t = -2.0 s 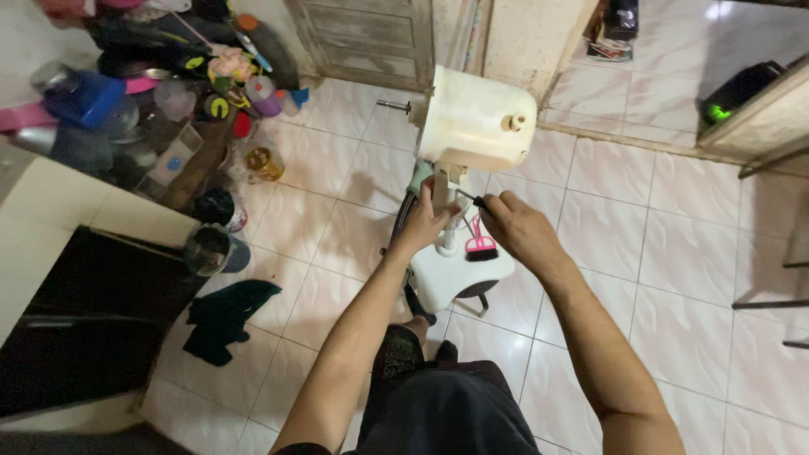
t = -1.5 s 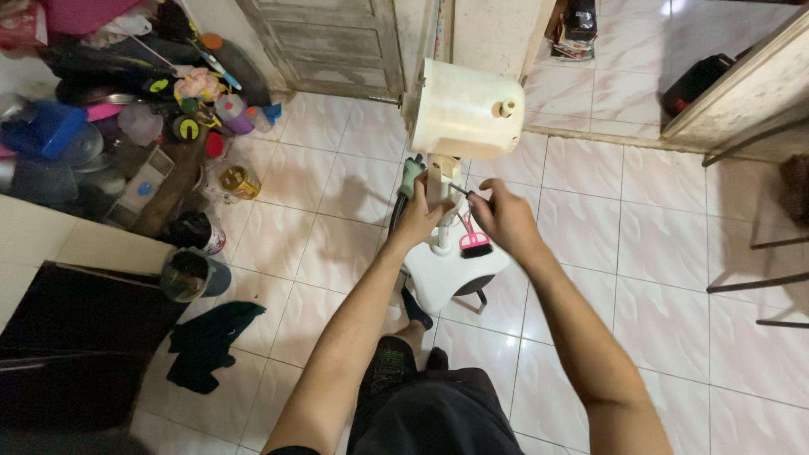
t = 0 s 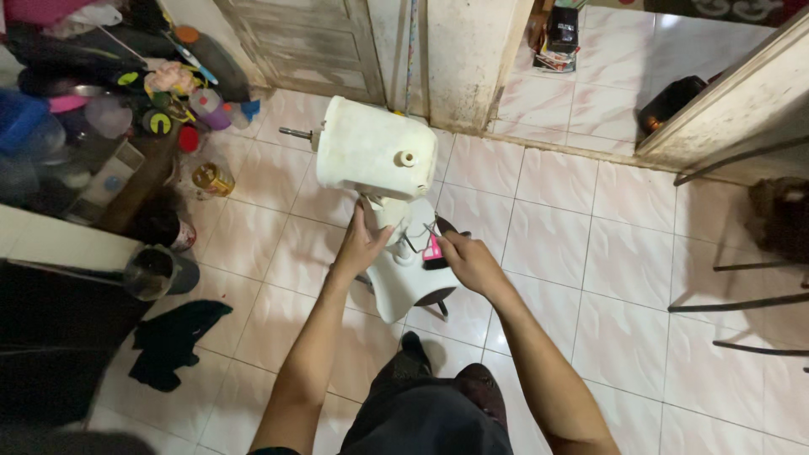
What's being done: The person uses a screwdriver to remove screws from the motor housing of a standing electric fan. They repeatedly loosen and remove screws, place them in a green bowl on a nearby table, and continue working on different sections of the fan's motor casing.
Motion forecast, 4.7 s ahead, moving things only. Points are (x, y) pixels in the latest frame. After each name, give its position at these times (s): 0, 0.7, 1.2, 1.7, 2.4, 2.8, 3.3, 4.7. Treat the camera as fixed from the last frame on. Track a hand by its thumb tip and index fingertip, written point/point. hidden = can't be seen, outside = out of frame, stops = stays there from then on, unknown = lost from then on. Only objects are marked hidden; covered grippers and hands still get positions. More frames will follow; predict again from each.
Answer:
black-handled screwdriver: (446, 236) (737, 277) outside outside outside outside outside (597, 250)
left hand: (391, 230)/(361, 194) (481, 257)/(443, 244) outside outside outside outside outside (613, 285)/(612, 273)
right hand: (440, 240)/(445, 252) (737, 286)/(727, 282) outside outside outside outside outside (591, 270)/(588, 272)

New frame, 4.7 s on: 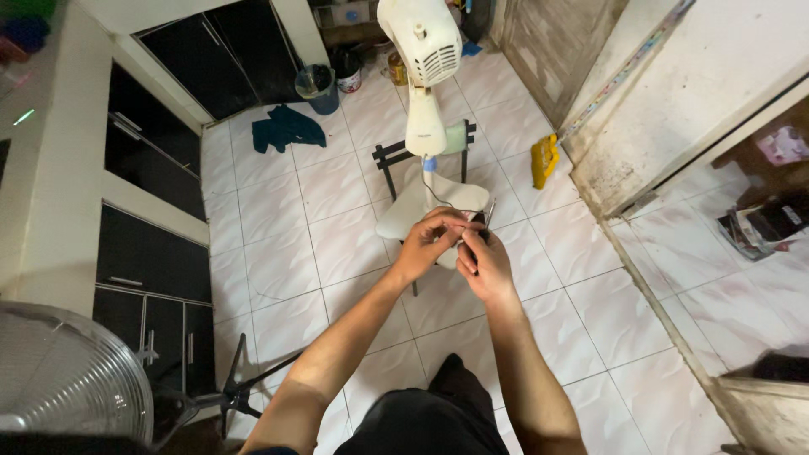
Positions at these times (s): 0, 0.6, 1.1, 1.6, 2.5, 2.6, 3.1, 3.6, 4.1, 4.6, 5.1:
black-handled screwdriver: (485, 227) (442, 185) (420, 186) (457, 147) (440, 143) (449, 147) (439, 175) (438, 119) (446, 127) stops
left hand: (458, 231)/(467, 228) (380, 143)/(383, 147) (396, 148)/(399, 148) (394, 129)/(396, 127) (402, 141)/(400, 137) (400, 137)/(398, 134) (412, 151)/(410, 145) (410, 143)/(408, 138) (423, 139)/(416, 136) stops
right hand: (469, 233)/(466, 232) (430, 182)/(427, 182) (412, 179)/(410, 179) (450, 139)/(449, 134) (433, 140)/(434, 135) (442, 144)/(444, 142) (435, 166)/(434, 166) (429, 120)/(436, 109) (433, 125)/(446, 112) stops

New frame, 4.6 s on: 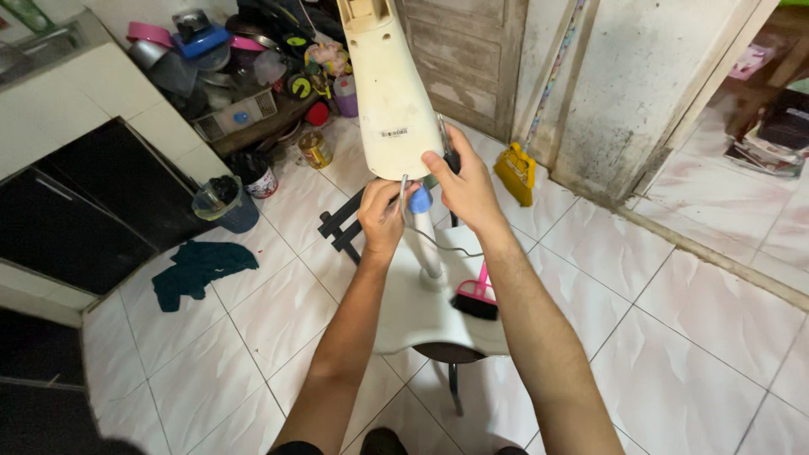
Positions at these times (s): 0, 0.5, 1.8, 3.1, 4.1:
black-handled screwdriver: (450, 154) (448, 155) (458, 236) (421, 217) (430, 209)
grey fan power cord: (427, 238) (427, 238) (427, 238) (402, 234) (414, 236)
left hand: (415, 188)/(406, 184) (409, 189)/(400, 187) (405, 220)/(391, 204) (406, 198)/(415, 185) (414, 188)/(410, 178)
right hand: (425, 156)/(434, 128) (424, 158)/(433, 129) (441, 230)/(439, 217) (426, 238)/(425, 208) (433, 222)/(432, 200)

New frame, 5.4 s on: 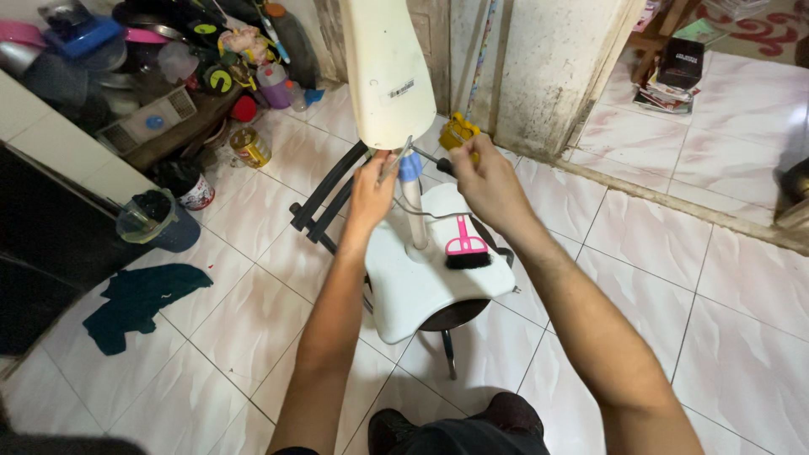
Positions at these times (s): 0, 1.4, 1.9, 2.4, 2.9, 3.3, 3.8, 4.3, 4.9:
grey fan power cord: (403, 207) (400, 200) (399, 202) (401, 203) (350, 228) (373, 208) (385, 199) stops
left hand: (392, 162)/(392, 150) (392, 147)/(369, 123) (389, 148)/(367, 124) (391, 148)/(372, 128) (375, 173)/(368, 170) (364, 131)/(354, 129) (350, 133)/(371, 108) (346, 134)/(370, 104) (358, 135)/(352, 101)
right hand: (445, 165)/(459, 161) (454, 158)/(461, 174) (455, 156)/(458, 162) (452, 156)/(450, 148) (445, 189)/(456, 181) (451, 194)/(451, 176) (454, 193)/(443, 176) (449, 188)/(450, 172) (452, 195)/(451, 185)

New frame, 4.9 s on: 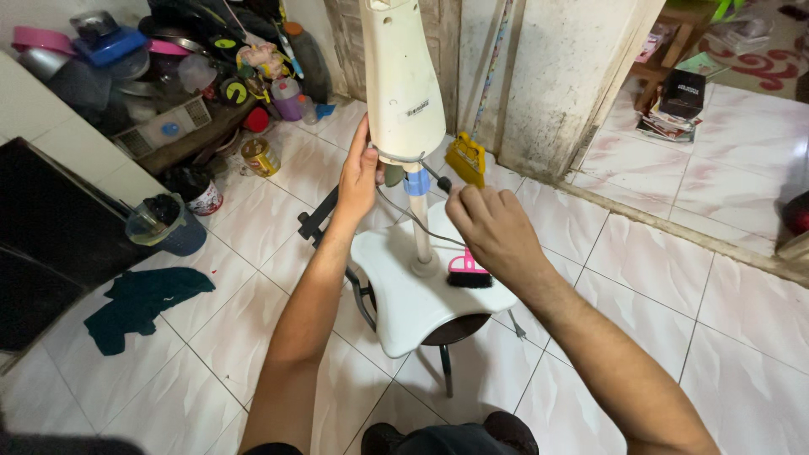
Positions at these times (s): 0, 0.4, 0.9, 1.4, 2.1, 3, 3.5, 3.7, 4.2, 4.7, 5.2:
right hand: (462, 207)/(461, 198) (473, 208)/(448, 162) (469, 199)/(475, 184) (471, 199)/(473, 187) (466, 201)/(476, 194) (471, 185)/(463, 194) (467, 175)/(467, 184) (458, 185)/(468, 167) (469, 188)/(475, 177) (460, 188)/(469, 180) (448, 193)/(469, 173)

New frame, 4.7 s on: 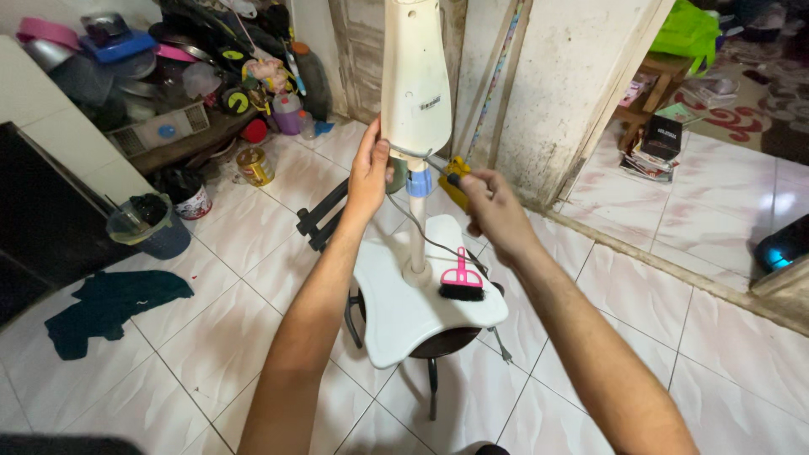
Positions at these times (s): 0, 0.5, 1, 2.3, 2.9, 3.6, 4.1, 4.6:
left hand: (385, 139)/(382, 116) (383, 145)/(380, 121) (386, 146)/(382, 122) (385, 151)/(386, 127) stops
right hand: (467, 188)/(474, 182) (458, 186)/(477, 171) (462, 198)/(464, 187) (460, 189)/(458, 204) (455, 202)/(472, 212) (470, 214)/(464, 183) (460, 190)/(461, 178) (460, 205)/(459, 175)

